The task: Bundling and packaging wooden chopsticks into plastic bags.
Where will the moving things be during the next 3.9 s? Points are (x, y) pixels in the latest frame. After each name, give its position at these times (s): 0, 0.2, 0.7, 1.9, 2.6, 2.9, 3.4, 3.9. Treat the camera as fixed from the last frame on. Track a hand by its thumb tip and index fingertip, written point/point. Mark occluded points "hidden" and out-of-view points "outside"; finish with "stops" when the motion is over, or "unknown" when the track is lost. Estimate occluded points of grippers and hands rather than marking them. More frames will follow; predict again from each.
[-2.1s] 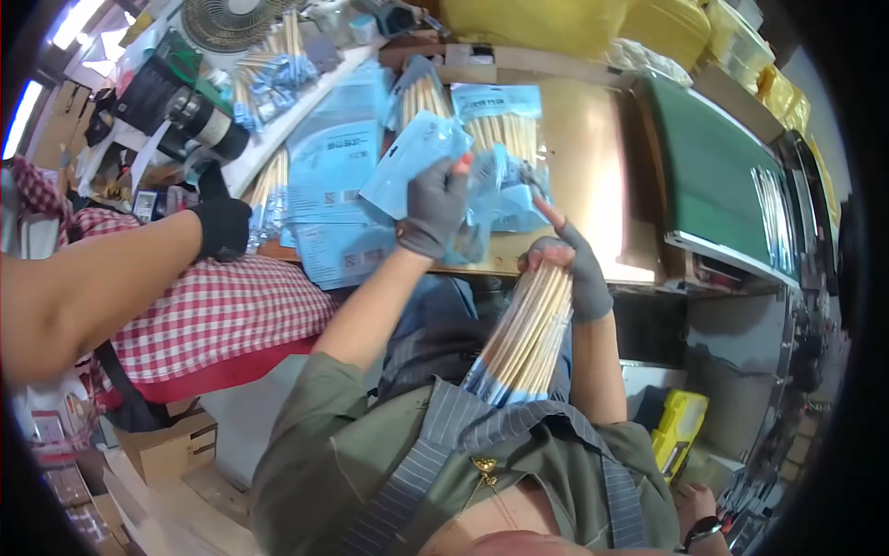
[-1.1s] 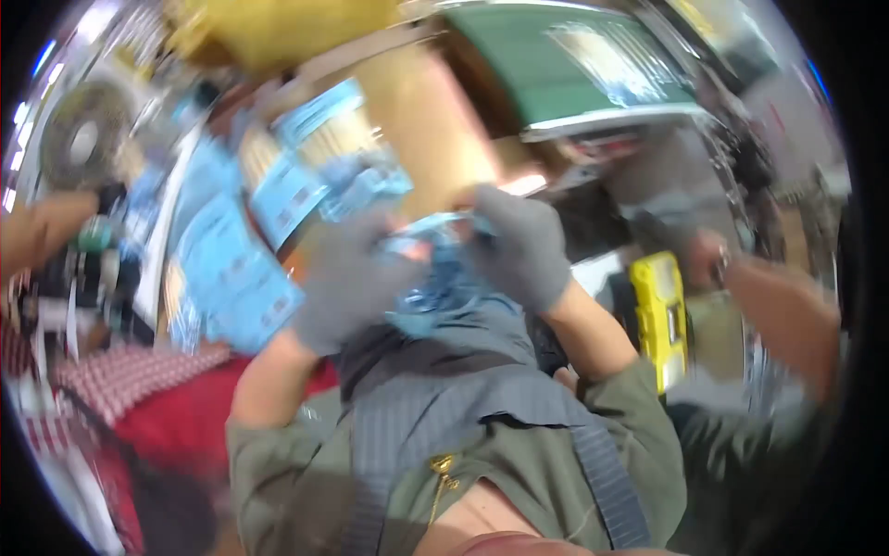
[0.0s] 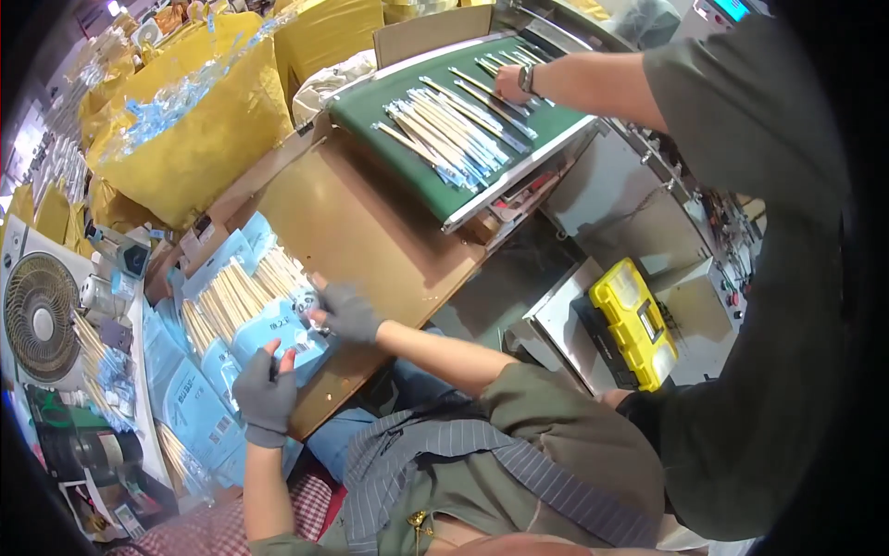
left hand: (289, 357)/(277, 345) (306, 309)/(298, 296) (332, 265)/(303, 259) stops
right hand: (309, 318)/(316, 282) (282, 354)/(278, 325) (378, 328)/(373, 301) stops

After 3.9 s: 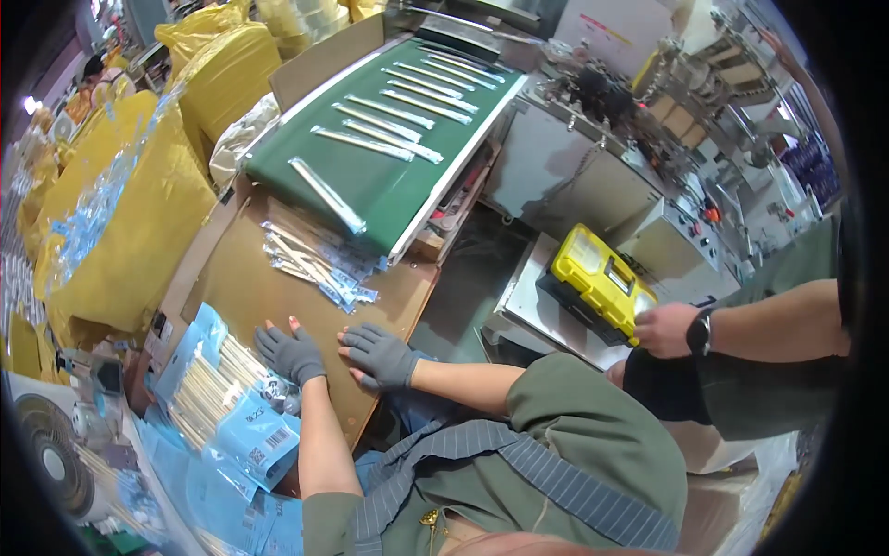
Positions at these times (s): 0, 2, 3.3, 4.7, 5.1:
right hand: (358, 373)/(344, 349) (509, 68)/(509, 64) (400, 387)/(367, 357) (395, 177)/(393, 149) (410, 105)/(433, 94)

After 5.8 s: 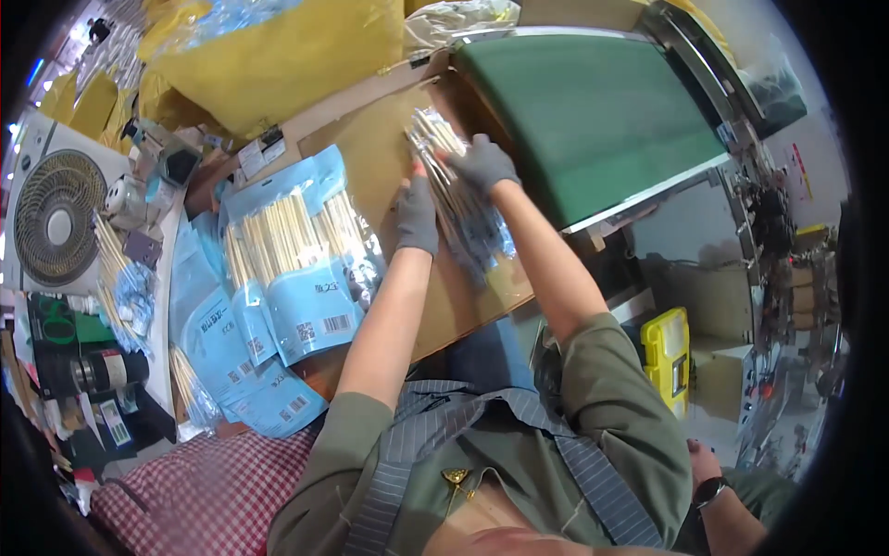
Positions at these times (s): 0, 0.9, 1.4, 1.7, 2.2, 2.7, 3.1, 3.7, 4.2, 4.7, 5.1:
bundle of wrapped chopsticks: (458, 192) (430, 207) (459, 304) (447, 393) (430, 418) (436, 414) (441, 398) (499, 375) (497, 365) (480, 368) (452, 378)
blue panda-print plastic bag: hidden (219, 331) (219, 331) (219, 331) (228, 330) (225, 325) (249, 253) (446, 153) (435, 152) (453, 243) (449, 269)
left hand: (416, 167)/(417, 171) (447, 239)/(423, 176) (476, 306)/(479, 262) (418, 364)/(425, 344) (238, 353)/(225, 352) (200, 327)/(196, 327) (223, 281)/(221, 271) (437, 227)/(436, 175) (439, 207)/(432, 205) (466, 302)/(473, 276) (452, 358)/(459, 337)
right hand: (449, 145)/(486, 144) (434, 264)/(439, 152) (443, 273)/(452, 202) (404, 339)/(409, 344) (392, 355)/(402, 358) (401, 349)/(406, 354) (406, 343)/(373, 306) (506, 314)/(476, 292) (511, 306)/(477, 265) (478, 318)/(460, 306) (457, 351)/(452, 351)

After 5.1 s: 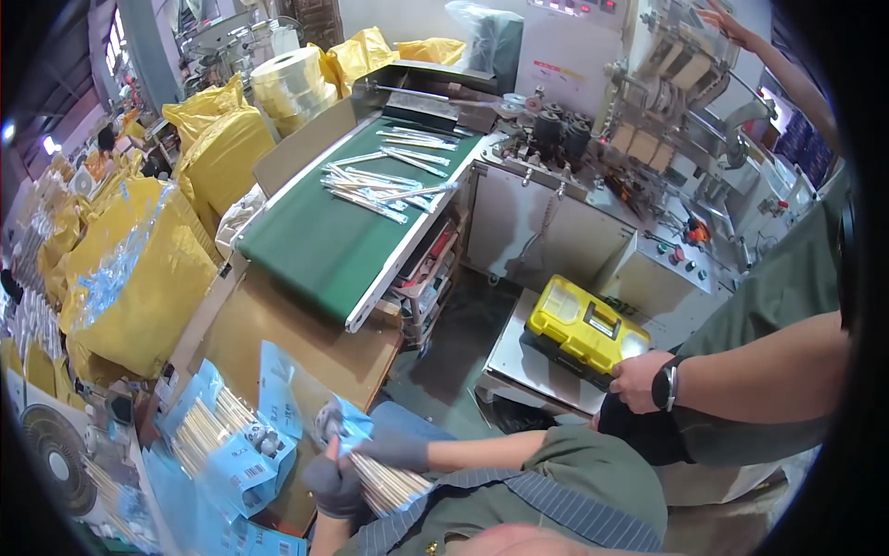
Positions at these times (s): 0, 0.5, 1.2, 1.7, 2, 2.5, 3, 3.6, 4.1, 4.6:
bundle of wrapped chopsticks: (382, 475) (369, 459) (249, 350) (192, 434) stops
blue panda-print plastic bag: (306, 400) (336, 449) (245, 355) (190, 441) (203, 446) stops
single wrapped chopstick pair: hidden hidden hidden hidden hidden hidden (311, 352) (322, 385) (324, 381) hidden
single wrapped chopstick pair: hidden hidden hidden hidden hidden hidden hidden (268, 342) (265, 364) (256, 378)
left hand: (341, 457)/(334, 440) (351, 459)/(354, 454) (188, 376)/(188, 386) (195, 499)/(184, 484) (223, 495)/(207, 484) (231, 420)/(206, 409) (304, 374)/(289, 372) (271, 364)/(300, 362) (282, 361)/(284, 363) (238, 504)/(200, 494)
right hand: (355, 452)/(360, 456) (389, 459)/(401, 448) (242, 311)/(240, 308) (248, 462)/(241, 457) (275, 431)/(279, 427) (308, 418)/(309, 408) (307, 331)/(313, 312) (311, 385)/(320, 385) (313, 372)/(318, 360) (297, 464)/(276, 432)

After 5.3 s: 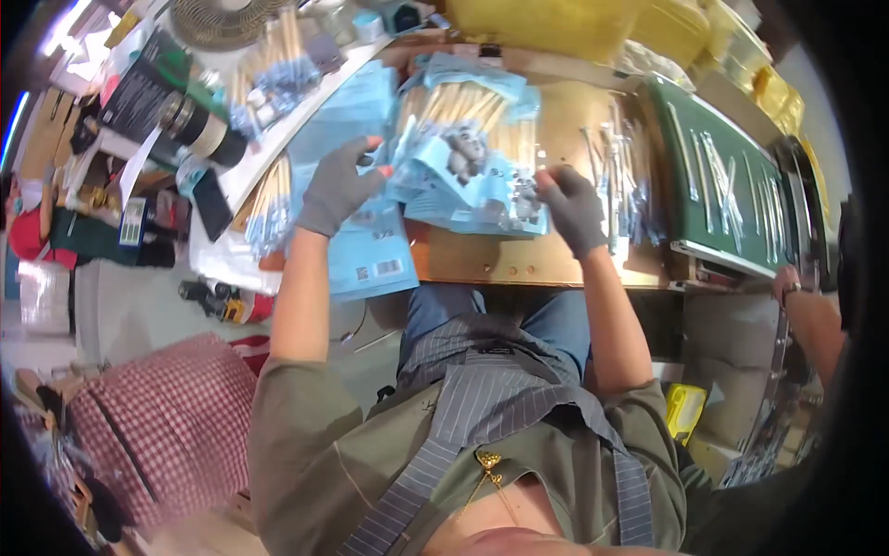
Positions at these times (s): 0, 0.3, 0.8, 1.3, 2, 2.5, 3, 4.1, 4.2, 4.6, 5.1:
bundle of wrapped chopsticks: (625, 181) (625, 181) (625, 181) (625, 181) (625, 181) (625, 181) (625, 181) (625, 181) (625, 181) (614, 175) (606, 146)
blue panda-print plastic bag: hidden hidden hidden (343, 101) (527, 164) (496, 176) (541, 248) (432, 31) stops
blue panda-print plastic bag: hidden hidden hidden hidden (558, 314) (551, 288) (559, 244) (396, 94) stops
left hand: (376, 160)/(373, 146) (277, 198)/(276, 199) (340, 209)/(331, 186) (293, 104)/(292, 94) (526, 130)/(514, 137) (484, 167)/(477, 168) (560, 246)/(558, 249) (536, 163)/(509, 132) (579, 166)/(552, 151) (595, 138)/(573, 151) (617, 151)/(602, 132)
right hand: (536, 175)/(538, 187) (443, 482)/(478, 464) (533, 395)/(566, 399) (596, 269)/(653, 213) (619, 292)/(600, 277) (605, 270)/(598, 268) (621, 277)/(618, 287) (757, 196)/(763, 210) (729, 176)/(736, 182) (624, 142)/(642, 152) (607, 147)/(601, 134)

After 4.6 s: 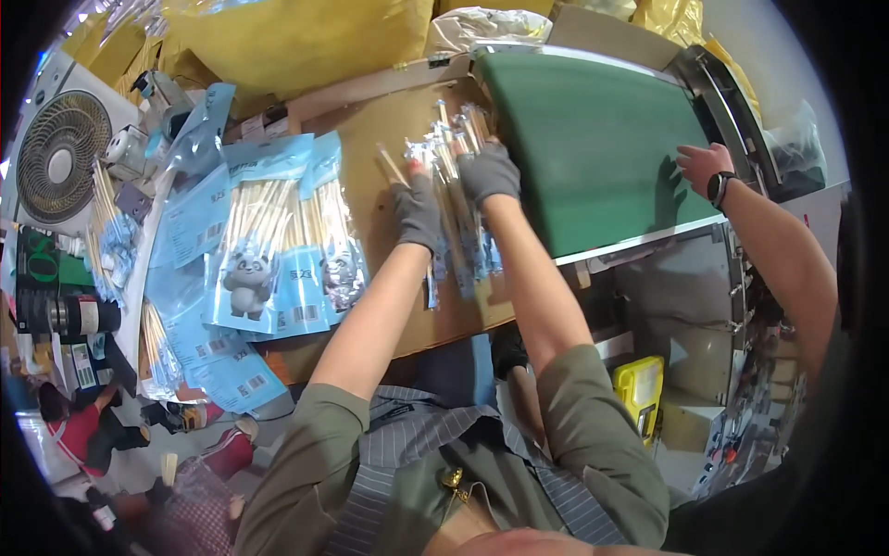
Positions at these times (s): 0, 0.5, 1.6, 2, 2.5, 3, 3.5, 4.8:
bundle of wrapped chopsticks: (456, 202) (407, 198) (393, 376) (364, 391) (369, 385) (367, 389) (352, 392) (351, 390)
left hand: (426, 161)/(414, 177) (426, 195)/(408, 170) (408, 366)/(400, 333) (369, 394)/(348, 371) (366, 382)/(368, 366) (331, 395)/(332, 389) (356, 399)/(364, 393) (315, 382)/(320, 380)
right hand: (461, 153)/(495, 149) (423, 185)/(419, 164) (391, 336)/(387, 323) (375, 381)/(387, 367) (386, 376)/(395, 366) (418, 367)/(419, 356) (361, 382)/(356, 369) (350, 391)/(359, 390)

